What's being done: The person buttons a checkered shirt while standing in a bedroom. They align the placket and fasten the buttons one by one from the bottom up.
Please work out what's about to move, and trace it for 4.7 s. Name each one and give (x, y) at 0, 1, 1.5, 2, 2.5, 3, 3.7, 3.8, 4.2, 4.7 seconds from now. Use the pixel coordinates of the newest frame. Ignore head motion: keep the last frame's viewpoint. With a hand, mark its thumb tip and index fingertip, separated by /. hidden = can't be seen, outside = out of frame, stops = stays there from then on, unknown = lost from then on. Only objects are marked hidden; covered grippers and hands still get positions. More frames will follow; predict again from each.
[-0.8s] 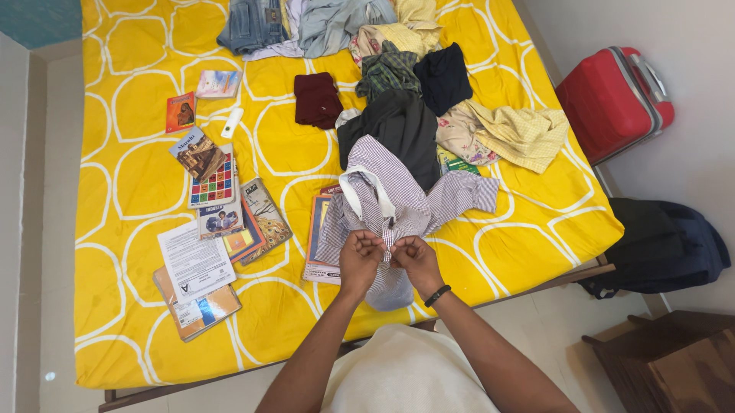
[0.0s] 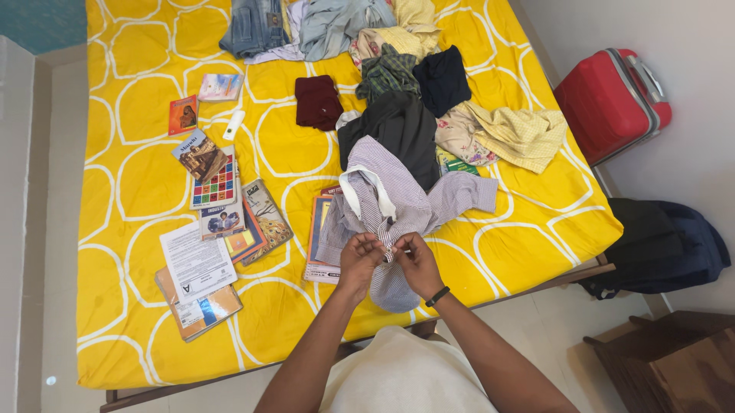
purple checkered shirt with white collar: (393, 213) (391, 214) (391, 217) (388, 228) (391, 249) stops
left hand: (383, 250)/(374, 236) (392, 261)/(379, 240) (381, 253)/(367, 243) (395, 267)/(388, 245) (392, 264)/(389, 257) (386, 264)/(384, 249) (398, 267)/(390, 264) (396, 266)/(389, 261) (395, 265)/(389, 258) (372, 252)/(367, 250)
right hand: (393, 250)/(397, 246) (394, 251)/(396, 244) (384, 289)/(381, 278) (390, 254)/(390, 253) (399, 257)/(396, 255) (399, 253)/(395, 256) (398, 253)/(398, 252) (399, 251)/(399, 251) (401, 249)/(399, 250) (405, 246)/(400, 245)

